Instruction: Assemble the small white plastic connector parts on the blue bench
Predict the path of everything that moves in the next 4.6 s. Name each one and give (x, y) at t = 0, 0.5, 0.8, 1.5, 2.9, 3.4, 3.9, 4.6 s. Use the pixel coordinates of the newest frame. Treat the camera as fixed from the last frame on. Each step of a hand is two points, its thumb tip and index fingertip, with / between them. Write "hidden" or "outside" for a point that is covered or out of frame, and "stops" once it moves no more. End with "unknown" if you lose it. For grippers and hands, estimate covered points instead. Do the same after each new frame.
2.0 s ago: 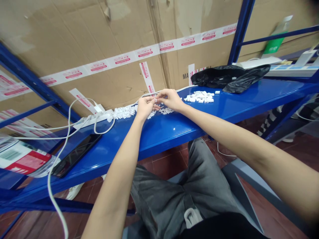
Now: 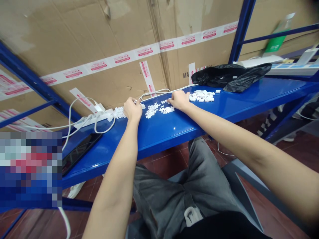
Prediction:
left hand: (139, 101)/(138, 103) (137, 99)/(136, 102) (133, 98)/(132, 101) (130, 105)/(130, 103) (162, 104)/(153, 102) (165, 101)/(162, 108) (165, 97)/(165, 101) (166, 96)/(167, 98)
right hand: (168, 100)/(172, 100) (167, 103)/(170, 103) (167, 101)/(165, 100) (163, 104)/(161, 104) (165, 101)/(162, 100) (164, 103)/(160, 102) (165, 101)/(162, 100) (165, 101)/(163, 100)

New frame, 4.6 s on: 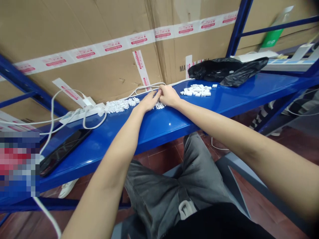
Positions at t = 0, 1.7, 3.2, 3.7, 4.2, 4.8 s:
left hand: (162, 89)/(162, 91) (169, 91)/(169, 98) unknown
right hand: (161, 94)/(158, 93) (167, 87)/(165, 87) (162, 89)/(158, 88) (161, 92)/(156, 92) (158, 96)/(153, 96) (168, 84)/(164, 84)

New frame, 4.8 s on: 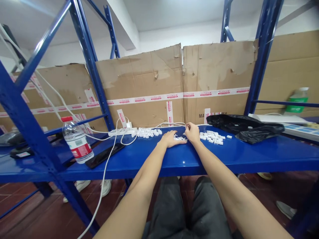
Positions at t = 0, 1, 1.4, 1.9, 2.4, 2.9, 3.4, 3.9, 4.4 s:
left hand: (186, 142)/(178, 132) (184, 137)/(180, 136) (184, 135)/(180, 135) (182, 129)/(179, 134) (182, 127)/(182, 129) (179, 128)/(181, 127) (180, 127)/(180, 130) (179, 129)/(179, 133) (179, 131)/(179, 133)
right hand: (187, 126)/(184, 125) (188, 126)/(185, 125) (187, 127)/(184, 126) (185, 126)/(180, 126) (185, 128)/(183, 127) (184, 128)/(184, 129) (182, 128)/(182, 130) (183, 129)/(181, 131) (182, 130)/(180, 132)

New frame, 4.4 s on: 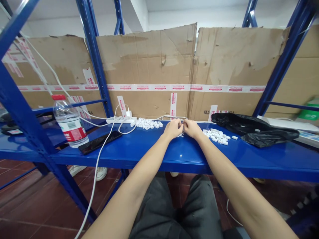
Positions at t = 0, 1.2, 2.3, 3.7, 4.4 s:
left hand: (182, 126)/(181, 128) (179, 124)/(181, 122) (178, 124)/(180, 122) (181, 124)/(183, 123) (176, 120)/(176, 121)
right hand: (185, 124)/(182, 126) (184, 124)/(180, 123) (180, 123)/(179, 122) (183, 125)/(181, 123) (177, 130)/(179, 133)

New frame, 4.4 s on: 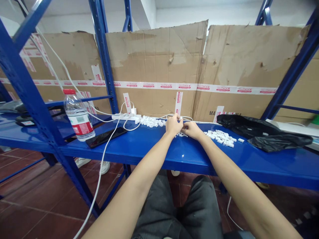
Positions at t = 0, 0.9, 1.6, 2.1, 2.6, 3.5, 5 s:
left hand: (181, 120)/(181, 120) (185, 120)/(184, 120) (186, 120)/(185, 120) (187, 119)/(185, 120) (187, 118)/(184, 118) (187, 119)/(185, 118) (164, 118)/(165, 117)
right hand: (181, 130)/(183, 132) (185, 121)/(185, 123) (184, 119)/(185, 119) (184, 119)/(185, 120) (184, 118)/(185, 119) (184, 119)/(186, 119) (186, 127)/(187, 129)

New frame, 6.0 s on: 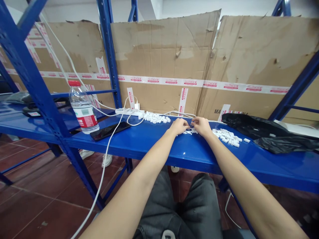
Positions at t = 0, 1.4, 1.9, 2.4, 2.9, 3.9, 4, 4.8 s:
small white plastic connector: (192, 123) (188, 118) stops
left hand: (189, 128)/(189, 129) (191, 114)/(187, 116) (191, 115)/(186, 116) (186, 114)/(186, 116) (187, 115)/(187, 116) (188, 118)/(187, 117) (187, 116)/(186, 116) (189, 119)/(187, 117)
right hand: (192, 123)/(191, 123) (188, 118)/(187, 120) (185, 120)/(185, 119) (187, 121)/(185, 121) (189, 124)/(187, 122) (185, 120)/(188, 123) stops

